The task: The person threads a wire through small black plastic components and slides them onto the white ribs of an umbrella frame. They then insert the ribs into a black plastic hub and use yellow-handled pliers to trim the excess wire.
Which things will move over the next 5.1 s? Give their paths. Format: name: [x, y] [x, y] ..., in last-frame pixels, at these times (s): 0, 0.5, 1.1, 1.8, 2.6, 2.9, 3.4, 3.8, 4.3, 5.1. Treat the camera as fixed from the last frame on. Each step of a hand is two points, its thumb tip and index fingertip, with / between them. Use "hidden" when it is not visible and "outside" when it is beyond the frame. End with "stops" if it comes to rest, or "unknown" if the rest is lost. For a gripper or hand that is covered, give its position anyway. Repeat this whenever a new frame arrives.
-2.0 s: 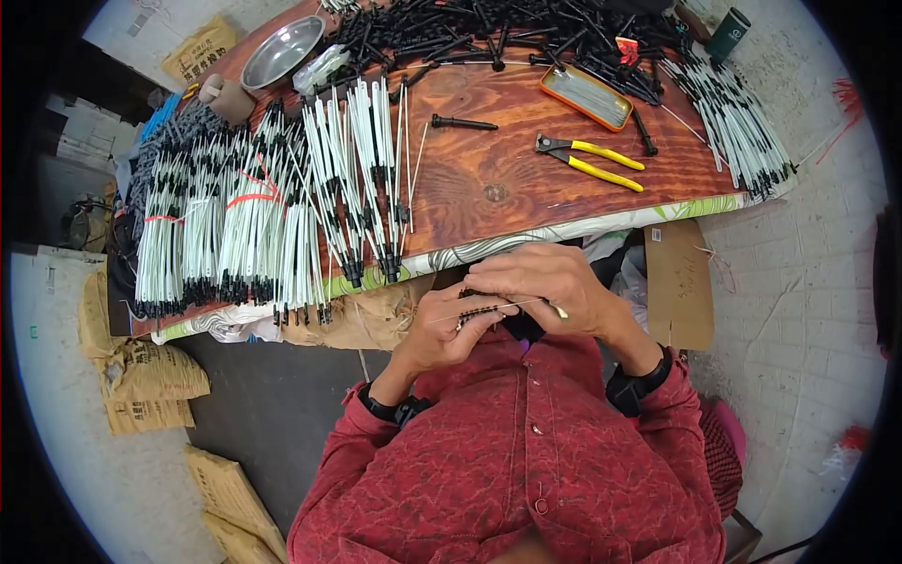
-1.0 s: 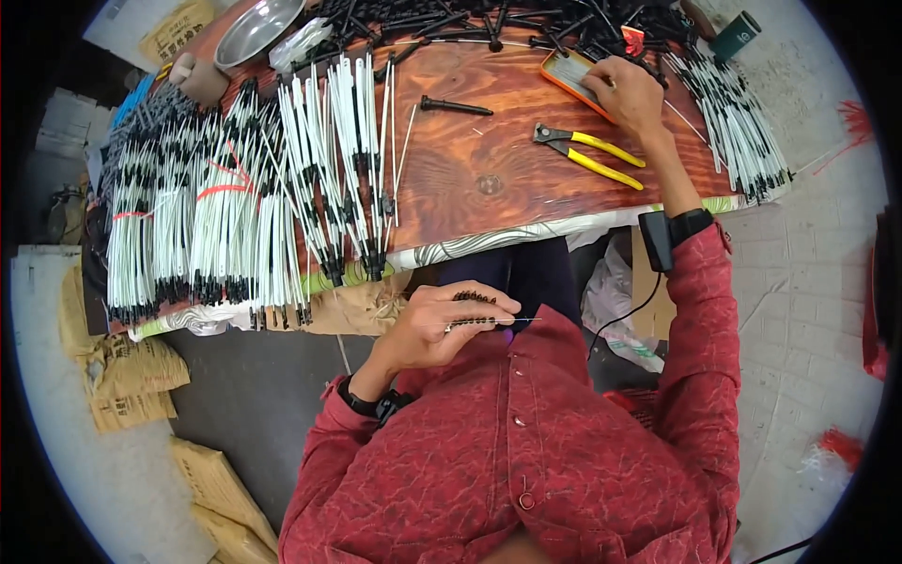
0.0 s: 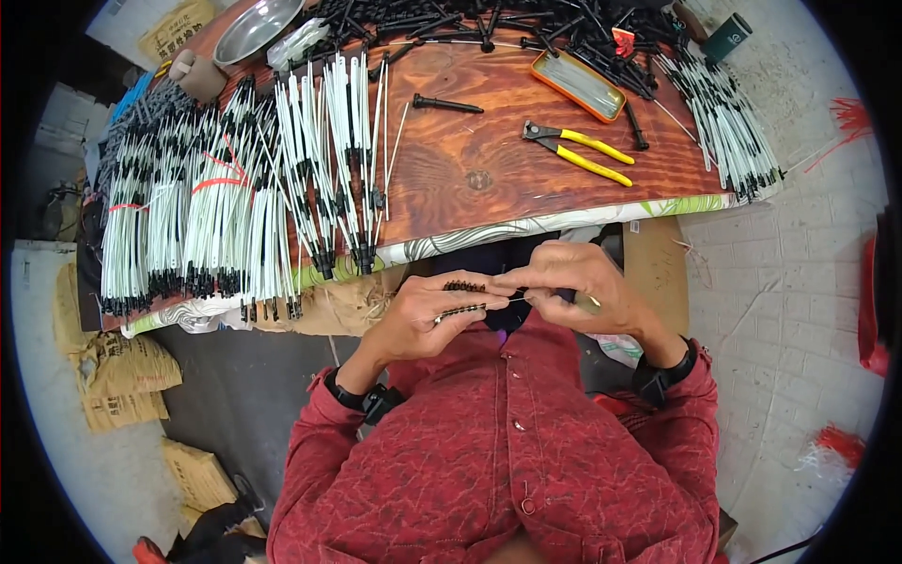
bunch of white umbrella ribs with black tips: [464, 299] [465, 299] [469, 297] [471, 300] [474, 303] [474, 296] [451, 285] [427, 276] [416, 271] [400, 294]
small dark-handled needle tool with red string: hidden hidden hidden hidden hidden hidden outside outside outside [478, 176]
right hand: [541, 298]/[504, 284] [530, 299]/[494, 285] [536, 294]/[500, 279] [535, 302]/[495, 284] [525, 303]/[518, 291] [524, 302]/[521, 291] [549, 202]/[551, 196] [517, 105]/[523, 103] outside [514, 140]/[517, 125]

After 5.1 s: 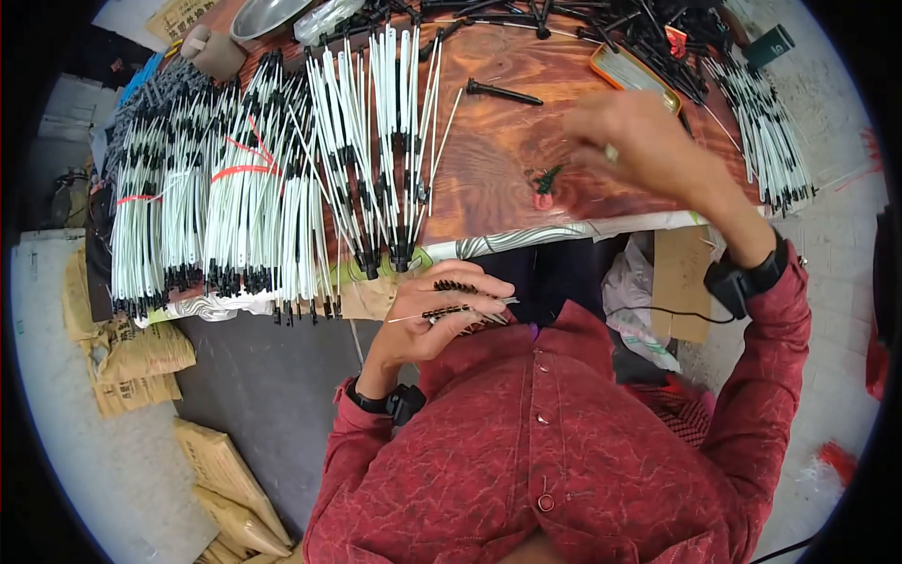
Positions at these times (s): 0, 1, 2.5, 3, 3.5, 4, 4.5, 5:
bunch of white umbrella ribs with black tips: [454, 300] [456, 300] [464, 319] [486, 310] [519, 311] [517, 307] [510, 305] [505, 304]
small dark-handled needle tool with red string: [548, 180] [525, 341] [544, 325] hidden hidden hidden hidden hidden
left hand: [475, 318]/[497, 309] [476, 317]/[493, 308] [486, 342]/[506, 323] [501, 325]/[522, 312] [532, 337]/[553, 322] [530, 330]/[550, 322] [520, 326]/[537, 312] [521, 325]/[536, 310]
right hand: [580, 142]/[584, 125] [548, 307]/[540, 299] [545, 322]/[505, 307] [556, 317]/[509, 292] [584, 318]/[544, 295] [577, 316]/[544, 296] [563, 320]/[536, 292] [564, 316]/[534, 293]

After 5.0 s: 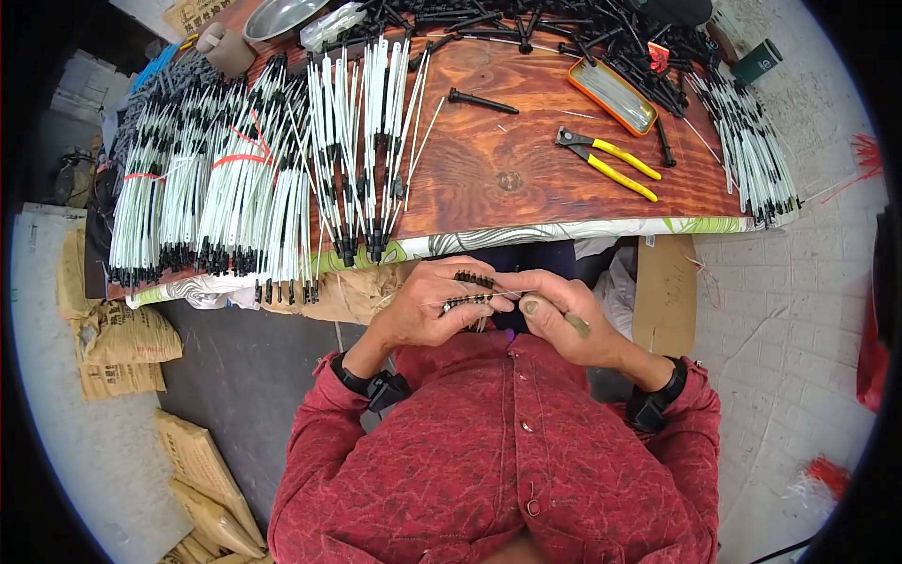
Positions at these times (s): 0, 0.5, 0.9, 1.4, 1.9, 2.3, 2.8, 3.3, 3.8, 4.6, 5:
bunch of white umbrella ribs with black tips: [472, 293] [465, 293] [465, 301] [466, 295] [471, 292] [462, 293] [459, 293] [459, 289] [468, 291] [440, 275] [427, 285]
left hand: [487, 315]/[502, 301] [483, 313]/[499, 302] [481, 322]/[496, 311] [484, 318]/[495, 303] [486, 311]/[498, 300] [480, 314]/[493, 302] [481, 313]/[497, 302] [479, 308]/[488, 303] [489, 310]/[495, 307] [464, 298]/[474, 298] [441, 310]/[449, 309]
right hand: [528, 306]/[500, 283] [519, 302]/[502, 278] [521, 308]/[503, 301] [516, 310]/[503, 303] [515, 297]/[505, 286] [521, 301]/[503, 299] [522, 292]/[512, 276] [510, 290]/[506, 278] [517, 290]/[509, 285] [581, 302]/[570, 284] [580, 260]/[569, 243]

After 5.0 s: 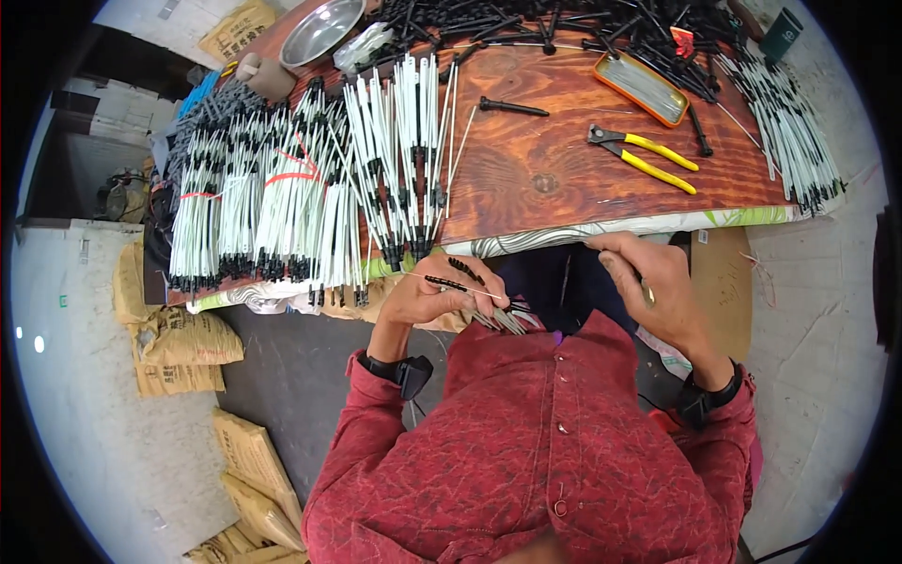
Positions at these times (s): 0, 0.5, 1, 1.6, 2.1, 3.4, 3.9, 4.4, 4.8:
bunch of white umbrella ribs with black tips: [465, 286] [459, 292] [465, 294] [474, 298] [479, 299] [499, 284] [491, 276] [492, 280] [478, 290]
left hand: [477, 309]/[488, 310] [470, 322]/[478, 319] [469, 324]/[484, 323] [480, 327]/[494, 326] [486, 329]/[497, 327] [510, 307]/[518, 308] [504, 287]/[517, 290] [508, 296]/[527, 296] [498, 310]/[520, 301]
right hand: [612, 257]/[600, 241] [540, 279]/[521, 264] [523, 291]/[486, 268] [528, 305]/[494, 276] [543, 313]/[506, 279] [588, 188]/[574, 173] [584, 78]/[580, 70] [635, 80]/[638, 76] [600, 140]/[590, 135]

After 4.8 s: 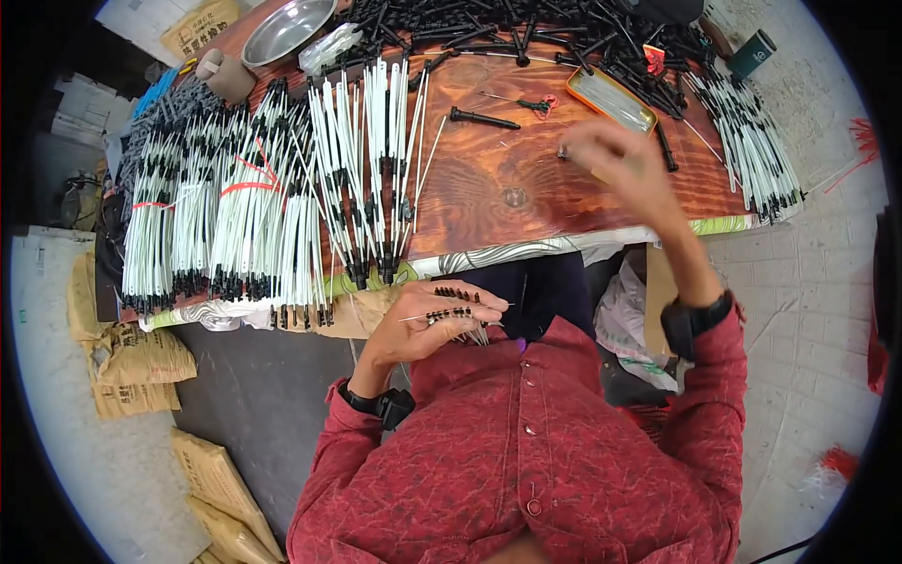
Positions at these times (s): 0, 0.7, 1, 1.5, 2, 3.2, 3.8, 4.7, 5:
bunch of white umbrella ribs with black tips: [454, 307] [463, 318] [462, 319] [475, 315] [456, 318] [476, 320] [501, 330] [494, 324] [494, 322]
thin metal wire: hidden [501, 309] [500, 312] hidden hidden hidden [533, 320] [527, 314] [523, 311]
left hand: [475, 327]/[496, 317] [482, 340]/[499, 323] [483, 339]/[498, 325] [486, 332]/[504, 321] [471, 330]/[483, 315] [488, 335]/[501, 321] [518, 347]/[538, 333] [513, 341]/[530, 325] [509, 338]/[521, 327]
right hand: [579, 156]/[568, 150] [516, 315]/[500, 301] [516, 318]/[502, 306] [522, 314]/[511, 303] [514, 315]/[502, 304] [519, 321]/[521, 306] [553, 328]/[547, 315] [544, 319]/[535, 306] [536, 325]/[530, 307]

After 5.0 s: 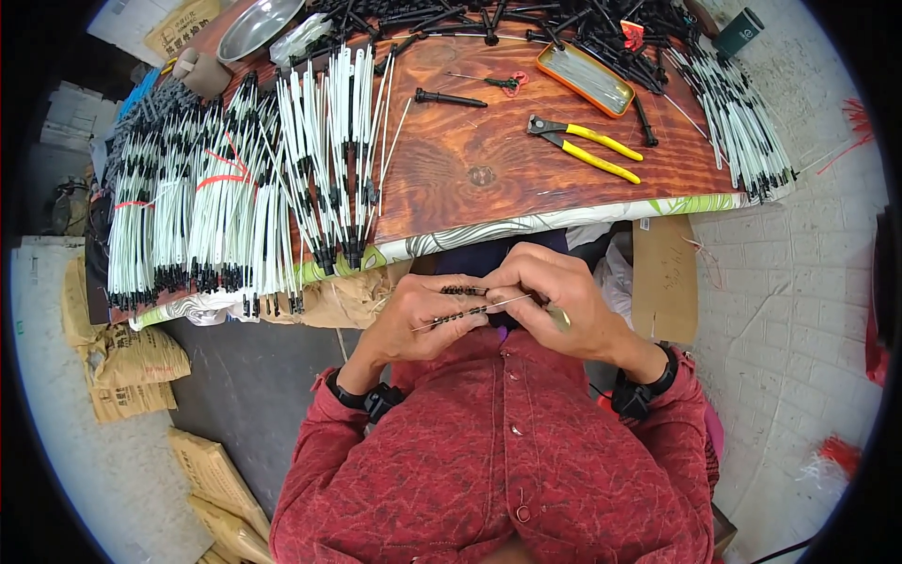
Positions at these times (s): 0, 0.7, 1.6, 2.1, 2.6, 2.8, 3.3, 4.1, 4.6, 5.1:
right hand: [501, 307]/[492, 287] [502, 303]/[494, 288] [495, 298]/[489, 281] [497, 293]/[489, 277] [491, 296]/[485, 282] [490, 297]/[489, 284] [492, 298]/[489, 282] [482, 295]/[477, 276] [487, 293]/[475, 275] [490, 291]/[478, 274]

